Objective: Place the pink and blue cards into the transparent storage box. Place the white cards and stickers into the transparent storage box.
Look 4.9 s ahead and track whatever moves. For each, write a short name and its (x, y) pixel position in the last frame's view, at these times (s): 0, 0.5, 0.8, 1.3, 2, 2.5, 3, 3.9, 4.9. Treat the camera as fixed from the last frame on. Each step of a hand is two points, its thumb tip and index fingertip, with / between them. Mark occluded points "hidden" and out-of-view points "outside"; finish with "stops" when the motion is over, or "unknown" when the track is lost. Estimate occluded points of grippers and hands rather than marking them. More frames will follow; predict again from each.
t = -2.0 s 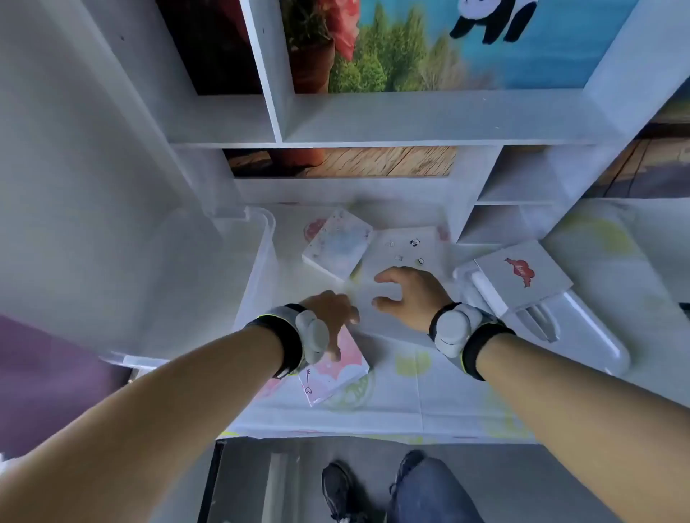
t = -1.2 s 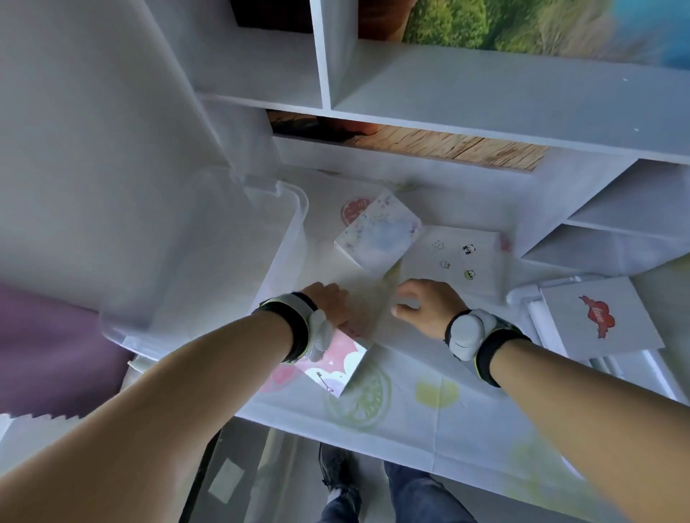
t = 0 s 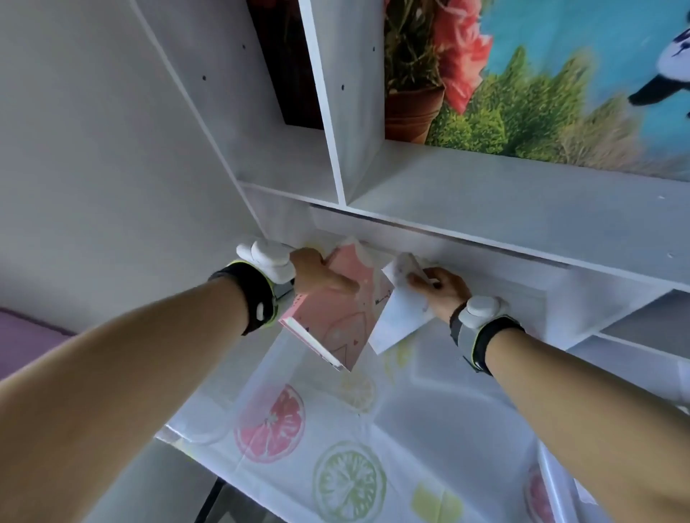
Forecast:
pink card box: (336, 307) (263, 277) (269, 322) (291, 379) (303, 377) stops
blue floral card box: (402, 305) (358, 300) (341, 288) (371, 287) (334, 306) (340, 327) stops
white card box with red heart: (642, 444) (642, 444) (642, 444) (642, 444) (642, 444) (642, 444) (642, 444) (642, 444) (616, 456)
transparent storage box: (237, 383) (237, 383) (237, 383) (237, 383) (237, 383) (237, 383) (197, 345) (295, 378) (295, 378)
left hand: (360, 289)/(326, 289) (232, 274)/(219, 264) (221, 324)/(223, 289) (238, 362)/(265, 347) (183, 319)/(199, 314) (175, 318)/(202, 300) (203, 294)/(215, 250) (344, 316)/(360, 281) (479, 378)/(481, 308)
right hand: (408, 275)/(414, 279) (344, 264)/(360, 283) (294, 255)/(303, 278) (317, 261)/(326, 273) (234, 287)/(238, 272) (245, 296)/(236, 272) (309, 300)/(335, 290) (413, 377)/(436, 367) (622, 450)/(679, 502)

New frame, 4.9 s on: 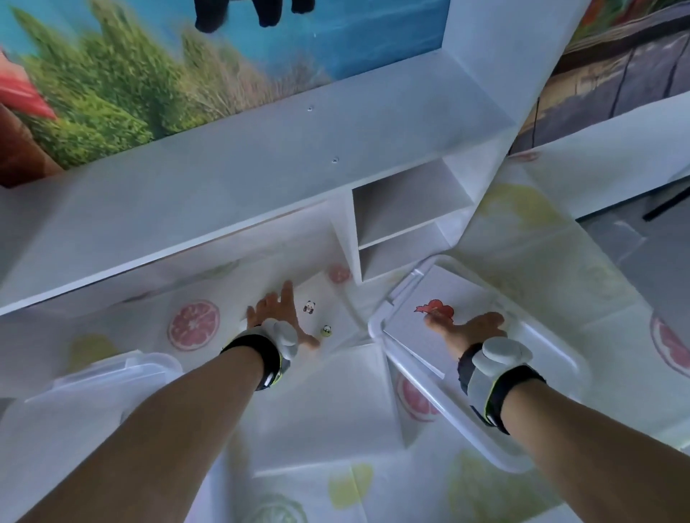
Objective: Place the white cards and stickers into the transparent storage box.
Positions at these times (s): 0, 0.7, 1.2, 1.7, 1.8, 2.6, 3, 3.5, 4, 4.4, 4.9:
small translucent case with panda stickers: (313, 315) (260, 337) outside outside (104, 517) (123, 467) (131, 446) stops
white card box with red heart: (437, 318) (363, 334) (154, 414) (137, 447) (137, 447) outside outside stops
large translucent case with panda stickers: (321, 408) (321, 408) (321, 408) (321, 408) (321, 408) (321, 408) (321, 408) (321, 408) (321, 408) (329, 405) (314, 387)
left hand: (320, 345)/(286, 283) (259, 324)/(233, 314) outside (90, 504)/(63, 496) (100, 493)/(87, 470) outside/(4, 441) (0, 486)/(24, 449) (251, 376)/(263, 346) (356, 390)/(349, 337) (358, 478)/(358, 371) (334, 436)/(356, 387)
right hand: (431, 316)/(477, 319) (366, 333)/(382, 315) (140, 423)/(177, 377) (107, 454)/(161, 389) (111, 452)/(161, 396) outside outside/(106, 514) (312, 413)/(320, 371) (452, 388)/(454, 362) (420, 396)/(417, 368) (409, 411)/(413, 383)

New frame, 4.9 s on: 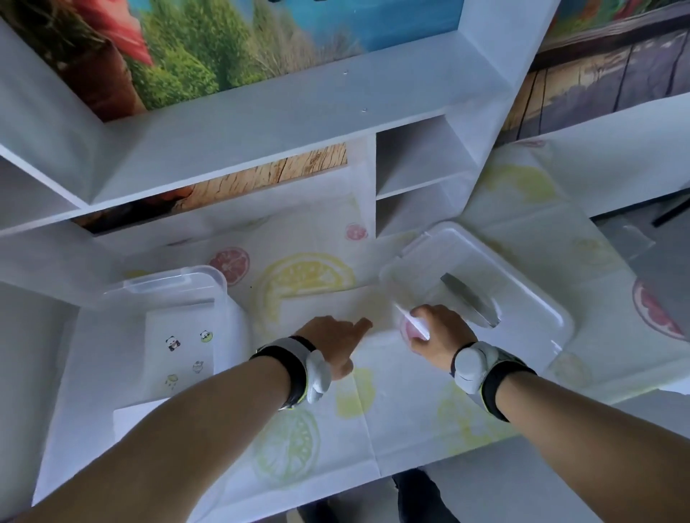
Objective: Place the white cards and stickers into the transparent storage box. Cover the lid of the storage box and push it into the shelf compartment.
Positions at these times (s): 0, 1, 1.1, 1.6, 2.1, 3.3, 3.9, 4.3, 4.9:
large translucent case with panda stickers: (329, 318) (138, 376) (148, 380) (161, 399) (162, 411) (162, 411) (162, 411) hidden hidden
white lid with gray handle: (474, 302) (452, 302) (452, 302) (452, 302) (452, 302) (455, 309) (234, 308) (129, 375) (140, 377)
left hand: (344, 353)/(366, 318) (66, 354)/(57, 342) (70, 365)/(59, 329) (154, 406)/(159, 357) (227, 316)/(236, 286) (399, 258)/(367, 269) (142, 270)/(126, 276) (18, 394)/(18, 400) (126, 300)/(131, 279)
right hand: (410, 338)/(415, 319) (175, 350)/(191, 337) (181, 348)/(204, 337) (174, 341)/(195, 311) (290, 323)/(301, 306) (529, 335)/(536, 332) (330, 288)/(339, 282) (219, 315)/(236, 325) (190, 320)/(206, 281)

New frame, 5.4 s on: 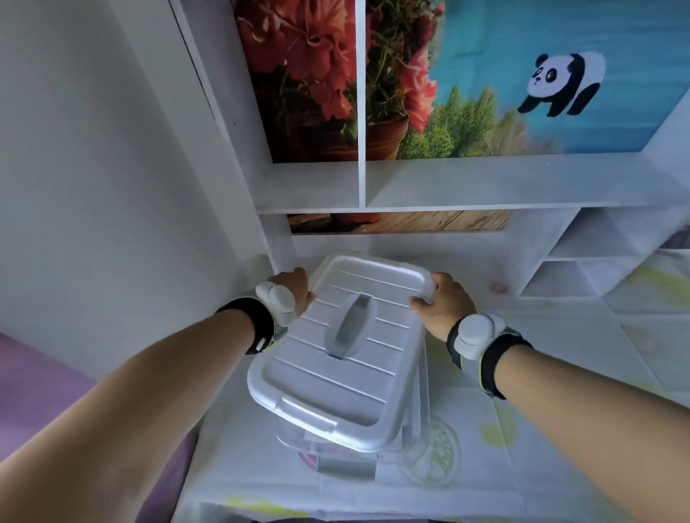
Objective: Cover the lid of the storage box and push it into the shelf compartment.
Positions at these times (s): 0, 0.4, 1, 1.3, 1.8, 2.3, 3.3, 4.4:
transparent storage box: (356, 399) (356, 399) (379, 354) (393, 338) (393, 332) (390, 343) (492, 395) outside
white lid with gray handle: (347, 340) (354, 358) (376, 335) (386, 324) (388, 318) (386, 319) (459, 289) (594, 82)
left hand: (313, 291)/(295, 282) (304, 318)/(288, 315) (366, 264)/(362, 251) (388, 269)/(391, 255) (329, 305)/(281, 304) (308, 310)/(289, 326) (370, 274)/(346, 285) (537, 99)/(474, 73)
right hand: (409, 300)/(430, 279) (406, 310)/(416, 279) (457, 319)/(470, 332) (462, 329)/(493, 352) (434, 288)/(467, 305) (446, 288)/(467, 297) (549, 297)/(561, 303) outside/(688, 75)

